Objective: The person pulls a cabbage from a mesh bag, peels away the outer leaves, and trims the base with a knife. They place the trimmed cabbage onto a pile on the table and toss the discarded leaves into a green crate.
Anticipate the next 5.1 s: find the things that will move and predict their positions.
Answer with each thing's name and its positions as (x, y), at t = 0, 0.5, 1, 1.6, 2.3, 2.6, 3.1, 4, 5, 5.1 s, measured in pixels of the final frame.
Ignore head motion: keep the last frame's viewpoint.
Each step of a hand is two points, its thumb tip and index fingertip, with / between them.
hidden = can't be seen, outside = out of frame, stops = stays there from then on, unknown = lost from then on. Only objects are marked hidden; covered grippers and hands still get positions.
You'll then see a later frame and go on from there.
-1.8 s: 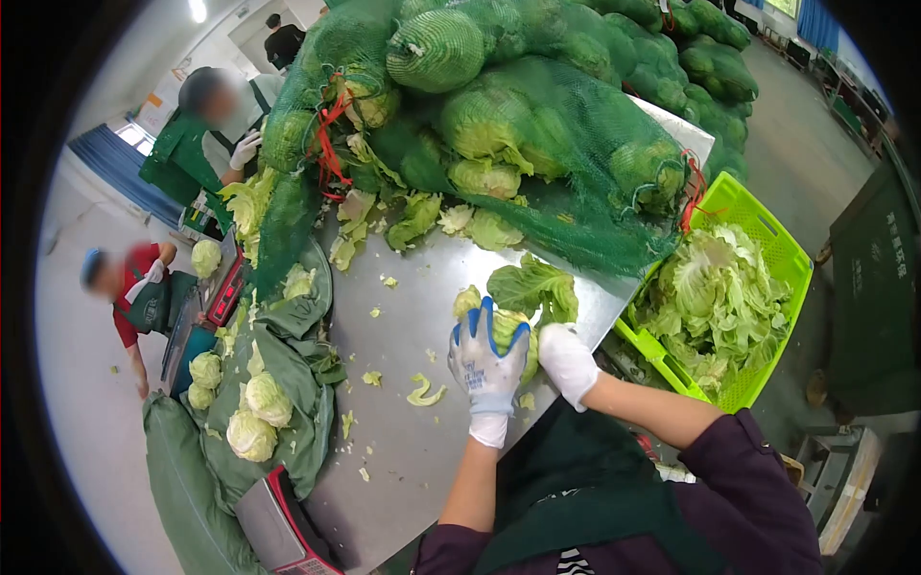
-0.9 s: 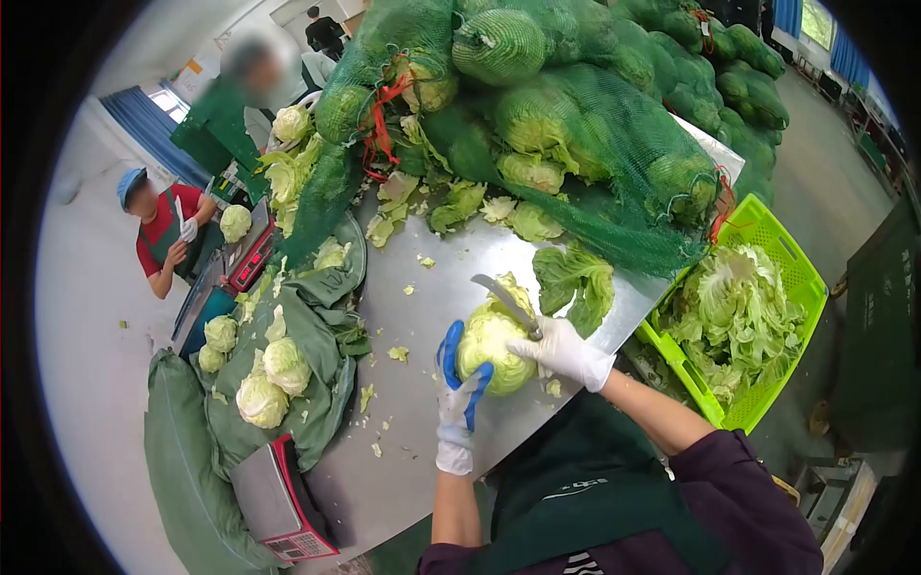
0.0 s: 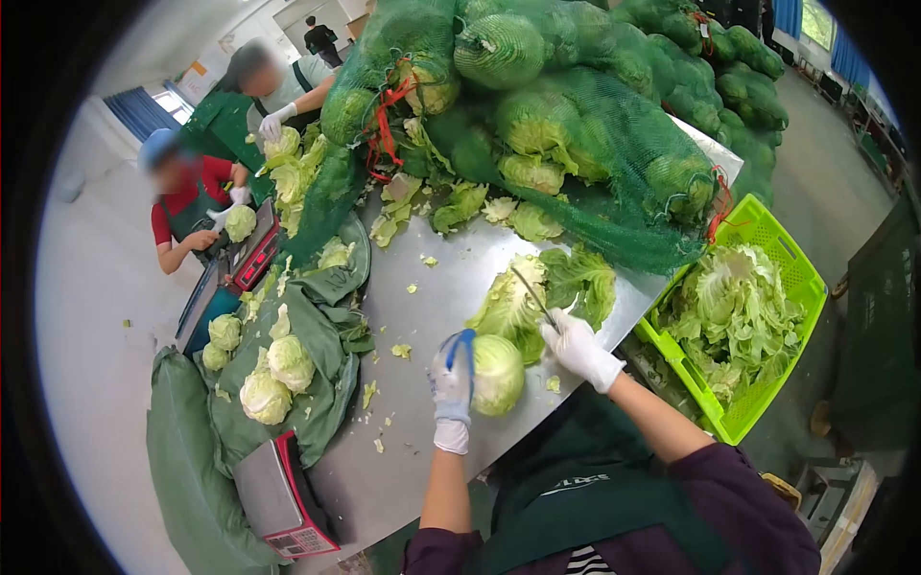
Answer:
small curved knife: (534, 298) (518, 286) (504, 276) (508, 317) (527, 292) (534, 282) (545, 267) hidden (464, 333) (469, 326)
small pale green cabbage: (489, 374) (499, 364) (506, 366) (495, 360) (486, 356) (479, 357) (474, 359) (476, 345) (487, 380) (492, 379)
left hand: (469, 349)/(468, 334) (511, 363)/(476, 331) (500, 361)/(469, 333) (491, 364)/(474, 333) (479, 351)/(452, 330) (464, 354)/(440, 339) (453, 367)/(435, 347) (488, 337)/(463, 317) (484, 379)/(460, 353) (486, 375)/(460, 349)
right hand: (538, 326)/(541, 321) (528, 367)/(541, 328) (521, 285)/(533, 289) (512, 348)/(521, 341) (507, 335)/(521, 320) (494, 335)/(520, 317) (538, 296)/(553, 286) (496, 335)/(513, 319) (482, 360)/(497, 348) (490, 350)/(501, 341)

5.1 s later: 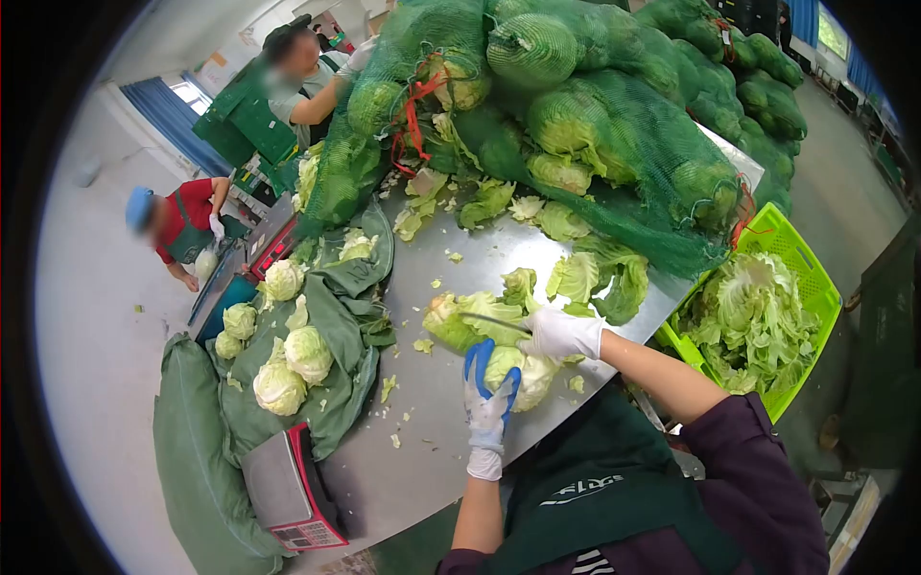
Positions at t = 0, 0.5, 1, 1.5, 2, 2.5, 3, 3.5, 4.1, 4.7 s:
small curved knife: (497, 322) hidden hidden hidden hidden (503, 321) hidden hidden hidden (773, 222)
small pale green cabbage: (518, 377) (499, 380) (450, 388) (458, 378) (459, 361) (464, 375) (258, 350) (280, 274) stops
bunch of loose cabbage leaves: (544, 299) (544, 299) (544, 299) (544, 299) (544, 299) (544, 299) (544, 299) (559, 312) (768, 315) (751, 325)
left hand: (512, 372)/(487, 346) (490, 381)/(466, 355) (419, 394)/(415, 367) (405, 392)/(411, 360) (420, 381)/(416, 360) (395, 402)/(419, 369) (246, 360)/(257, 348) (539, 359)/(524, 310) (753, 347)/(768, 302) (616, 253)/(625, 226)
right hand: (517, 348)/(528, 339) (524, 344)/(537, 309) (522, 316)/(530, 309) (488, 336)/(492, 323) (477, 419)/(482, 391) (502, 363)/(513, 312) (547, 350)/(555, 325) (603, 285)/(619, 261) (778, 338)/(776, 334) (756, 236)/(762, 249)

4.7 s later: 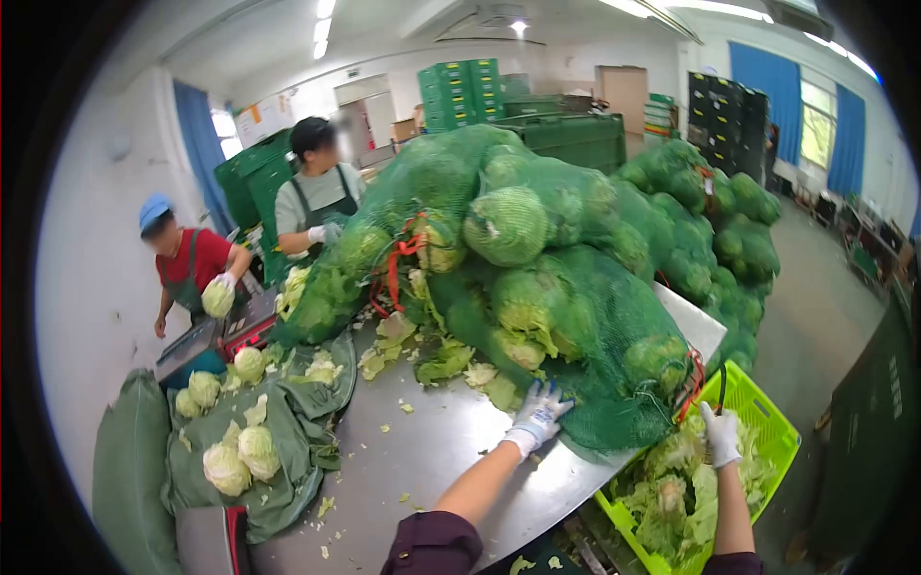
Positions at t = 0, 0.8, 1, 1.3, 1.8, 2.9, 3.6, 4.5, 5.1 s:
small curved knife: (721, 391) hidden hidden hidden (567, 397) (524, 564) (542, 395) (605, 398) hidden
large green cabbage: hidden hidden hidden (490, 431) (490, 431) (490, 431) (490, 431) (495, 426) (519, 435)
green mesh bag of cabbages: (578, 342) (505, 380) (460, 389) (451, 395) (465, 387) (449, 412) (454, 395) (466, 375) (452, 373)
left hand: (557, 426)/(569, 402) (427, 452)/(424, 446) (332, 421)/(336, 416) (359, 459)/(360, 435) (438, 474)/(440, 453) outside/(396, 570) (396, 483)/(386, 463) (500, 396)/(495, 377) (487, 436)/(485, 411)
right hand: (701, 407)/(707, 418) (530, 534)/(524, 534) (406, 533)/(411, 528) (463, 474)/(471, 456) (562, 422)/(569, 426) (551, 574)/(559, 570) (519, 416)/(534, 401) (597, 426)/(597, 411) (537, 453)/(570, 420)

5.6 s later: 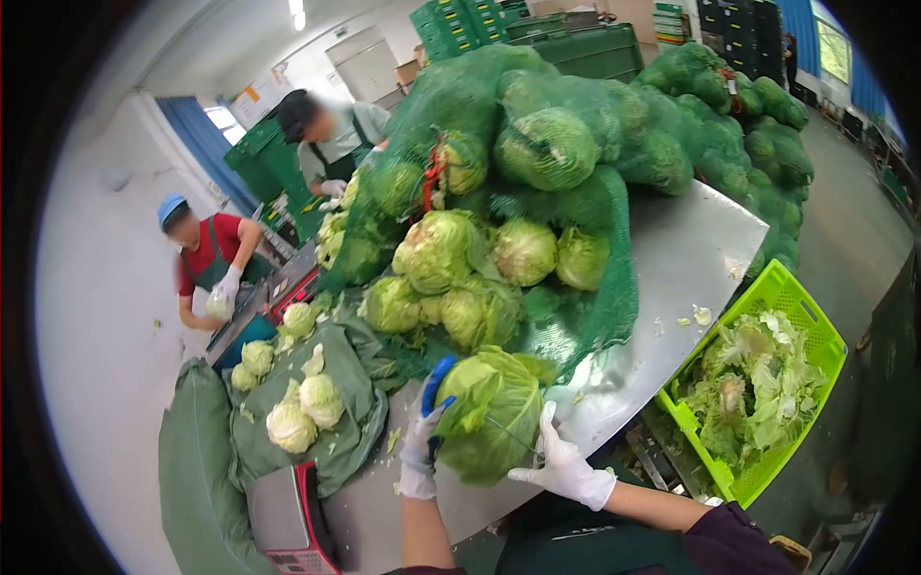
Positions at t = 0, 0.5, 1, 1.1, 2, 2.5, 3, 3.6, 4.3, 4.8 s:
small curved knife: hidden hidden hidden hidden (530, 417) hidden hidden (481, 386) (504, 377) (503, 400)
large green cabbage: (489, 415) (513, 410) (499, 426) (503, 426) (484, 439) (486, 439) (476, 425) (446, 426) (484, 418) (488, 436)
large veined outer cabbage leaf: hidden hidden (489, 409) (499, 411) (573, 368) stops
left hand: (460, 403)/(451, 368) (499, 419)/(482, 381) (493, 426)/(474, 396) (495, 422)/(478, 392) (484, 442)/(457, 412) (482, 436)/(457, 409) (446, 407)/(434, 390) (406, 424)/(406, 404) (462, 412)/(441, 385) (474, 446)/(445, 422)
right hand: (513, 470)/(556, 395) (543, 392)/(545, 367) (542, 413)/(570, 362) (529, 427)/(548, 384) (541, 428)/(545, 414) (534, 449)/(542, 446) (518, 421)/(520, 419) (495, 431)/(496, 420) (511, 400)/(523, 399) (525, 365)/(541, 383)

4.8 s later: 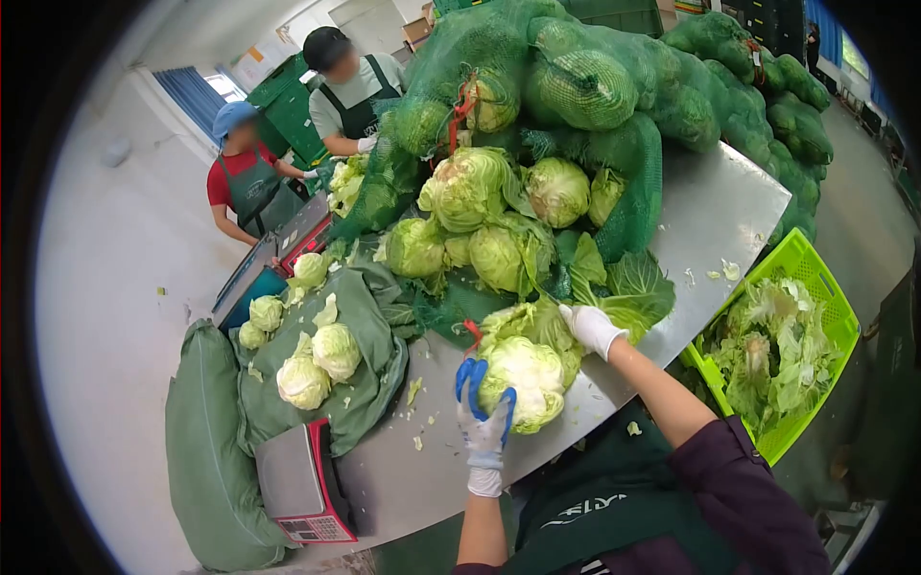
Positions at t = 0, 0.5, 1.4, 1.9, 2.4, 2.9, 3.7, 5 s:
small curved knife: (540, 343) (538, 367) (496, 351) (501, 351) (505, 350) hidden hidden hidden
large green cabbage: (520, 384) (519, 385) (507, 380) (519, 386) (507, 408) (478, 406) (510, 383) (519, 373)
left hand: (510, 392)/(478, 366) (519, 396)/(486, 368) (492, 367)/(449, 336) (502, 385)/(477, 360) (492, 403)/(468, 370) (446, 415)/(439, 397) (500, 366)/(476, 352) (511, 359)/(493, 343)
right hand: (558, 309)/(572, 329) (546, 379)/(559, 359) (519, 362)/(531, 331) (526, 304)/(546, 313) (514, 362)/(535, 342) (507, 402)/(525, 385) (521, 365)/(546, 358) (538, 362)/(559, 353)

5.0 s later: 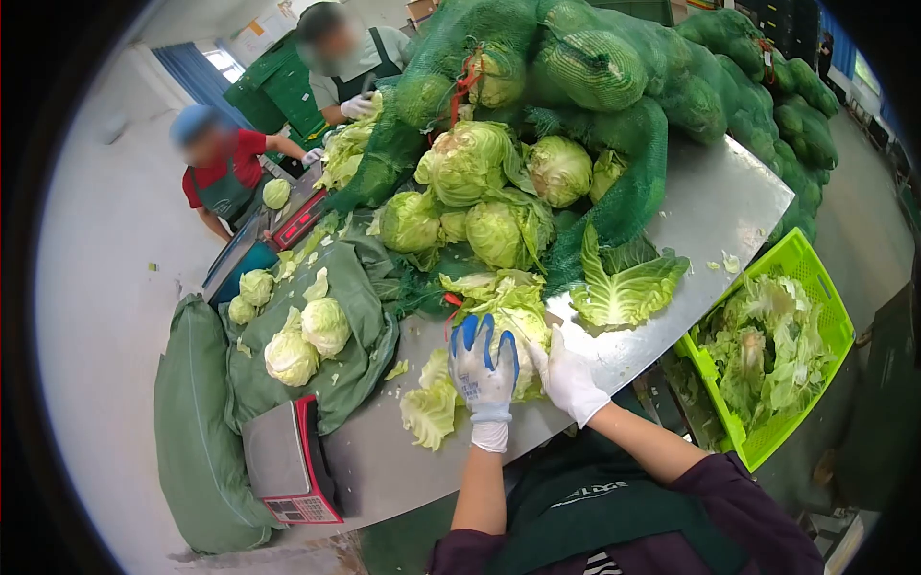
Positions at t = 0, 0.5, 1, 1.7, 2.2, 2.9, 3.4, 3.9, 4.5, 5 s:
small curved knife: hidden hidden hidden (499, 281) (520, 331) (504, 328) (498, 320) (489, 308) (534, 329) (538, 149)
large green cabbage: (512, 354) (510, 354) (506, 362) (501, 383) (493, 399) (407, 406) (438, 408) (457, 430) (268, 301) (257, 258)
left hand: (505, 338)/(487, 321) (493, 348)/(478, 331) (502, 346)/(486, 328) (512, 405)/(484, 377) (536, 420)/(513, 381) (377, 430)/(388, 395) (415, 430)/(429, 390) (433, 441)/(446, 396) (253, 317)/(266, 302) (375, 207)/(392, 199)
right hand: (533, 343)/(554, 335) (531, 330)/(555, 299) (519, 315)/(540, 293) (507, 312)/(525, 294) (516, 355)/(516, 362) (505, 355)/(519, 345) (555, 308)/(560, 294) (486, 365)/(503, 362) (550, 348)/(560, 338) (533, 187)/(535, 175)

